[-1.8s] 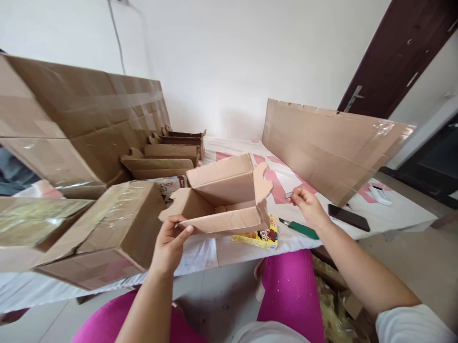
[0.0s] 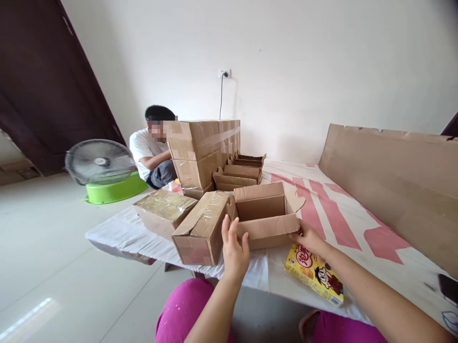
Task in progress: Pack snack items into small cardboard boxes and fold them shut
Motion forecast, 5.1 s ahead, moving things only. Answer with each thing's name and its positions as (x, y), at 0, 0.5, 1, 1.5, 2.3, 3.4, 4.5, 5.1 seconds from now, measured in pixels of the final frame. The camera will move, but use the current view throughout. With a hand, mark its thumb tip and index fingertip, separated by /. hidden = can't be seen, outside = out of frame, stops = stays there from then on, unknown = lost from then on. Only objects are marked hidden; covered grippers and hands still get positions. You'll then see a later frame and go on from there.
open cardboard box with notched flaps: (263, 217) (261, 214) (261, 209) (270, 204) (270, 204) (270, 204) (258, 187) (249, 188)
yellow snack box: (314, 272) (314, 272) (314, 272) (316, 268) (319, 214) (254, 224) (255, 214) (256, 215)
long taped cardboard box: (205, 228) (205, 228) (205, 228) (205, 228) (205, 228) (205, 228) (205, 228) (198, 239)
left hand: (244, 234)/(241, 221) (265, 252)/(274, 248) (261, 240)/(246, 224) (294, 261)/(291, 251) (307, 219)/(301, 209) (252, 234)/(238, 218) (249, 226)/(238, 211) (187, 251)/(178, 227)
right hand: (289, 235)/(288, 227) (286, 235)/(284, 230) (283, 236)/(281, 235) (346, 279)/(344, 273) (329, 225)/(326, 221) (277, 241)/(276, 234) (267, 219)/(272, 202) (263, 217)/(266, 205)

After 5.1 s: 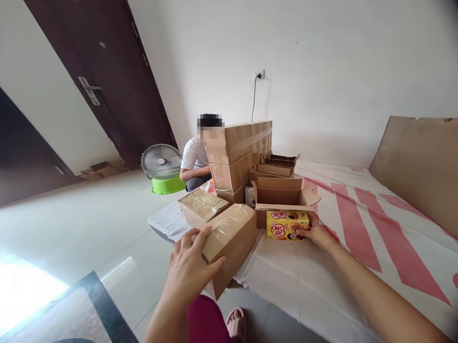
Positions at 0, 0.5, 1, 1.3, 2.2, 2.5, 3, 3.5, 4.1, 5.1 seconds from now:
open cardboard box with notched flaps: (281, 194) (264, 193) (265, 191) (266, 188) (266, 188) (266, 188) (266, 188) (272, 174) (276, 166) (281, 166)
yellow snack box: (287, 225) (265, 223) (269, 221) (270, 221) (269, 216) (269, 216) (267, 210) (270, 195) (276, 186) (286, 183)
long taped cardboard box: (228, 242) (214, 268) (232, 240) (234, 234) (233, 229) stops
small open cardboard box: (269, 173) (269, 173) (269, 173) (269, 173) (269, 173) (269, 173) (273, 167) (278, 162) (284, 157) (284, 157)
left hand: (218, 254)/(211, 228) (196, 279)/(193, 251) (223, 255)/(217, 237) (224, 246)/(219, 229) (242, 261)/(231, 237) (285, 235)/(267, 219) (286, 231)/(267, 212) (288, 212)/(272, 199) (296, 200)/(279, 189) (306, 253)/(303, 231)
right hand: (295, 229)/(298, 214) (269, 230)/(278, 219) (271, 229)/(281, 224) (270, 232)/(279, 225) (289, 213)/(290, 214) (300, 179)/(305, 178) (282, 171)/(283, 167) unknown

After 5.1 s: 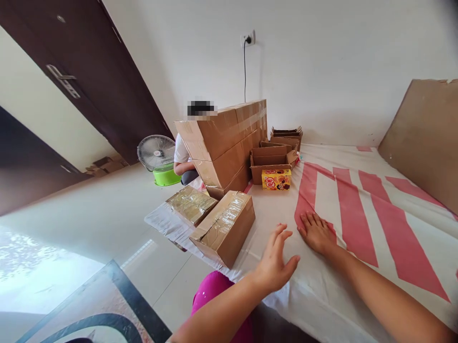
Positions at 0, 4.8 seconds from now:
right hand: (299, 227)/(302, 215) (278, 202)/(274, 194)

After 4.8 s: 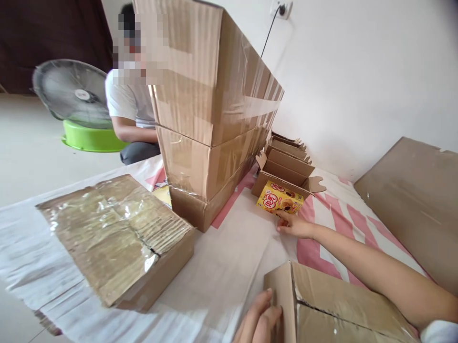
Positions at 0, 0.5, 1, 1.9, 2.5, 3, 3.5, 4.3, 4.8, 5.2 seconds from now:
long taped cardboard box: hidden (330, 320) outside outside outside outside outside outside outside hidden
right hand: (277, 231)/(271, 216) (274, 220)/(270, 209) outside/(363, 326) outside outside outside outside outside outside outside

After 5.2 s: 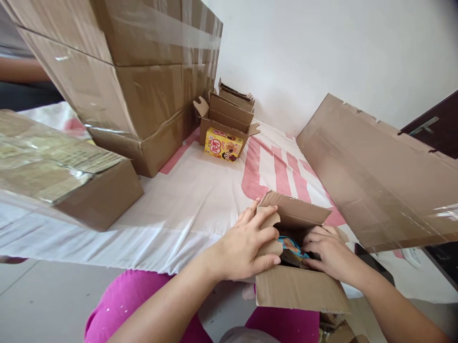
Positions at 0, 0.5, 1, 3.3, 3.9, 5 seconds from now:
long taped cardboard box: (297, 255) (299, 236) (251, 194) (243, 183) (248, 189) hidden
blue and white snack bag: (293, 252) (341, 203) (319, 226) (296, 239) stops
small wire clip: hidden hidden hidden (261, 235) (260, 234) (350, 265)
left hand: (282, 264)/(278, 244) (243, 209)/(239, 198) (200, 185)/(192, 176) (194, 183)/(185, 173) (203, 186)/(193, 175) unknown
right hand: (302, 257)/(302, 255) (364, 222)/(347, 213) (340, 235)/(333, 241) (264, 241)/(263, 237) (260, 239)/(259, 235) (349, 262)/(346, 259)

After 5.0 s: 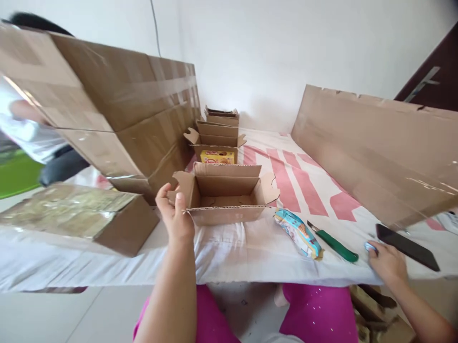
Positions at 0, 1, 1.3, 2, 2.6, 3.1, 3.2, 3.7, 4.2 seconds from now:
flat cardboard box with shiny tape: (82, 217) (82, 217) (82, 217) (82, 217) (82, 217) (82, 217) (82, 217) (82, 217) (168, 236)
blue and white snack bag: (298, 233) (298, 233) (298, 237) (270, 179) (238, 204) (210, 193) stops
right hand: (370, 245)/(367, 242) (320, 243)/(316, 241) (311, 270)/(309, 236) (284, 184)/(283, 182) (273, 201)/(276, 192) (274, 202)/(273, 199) stops

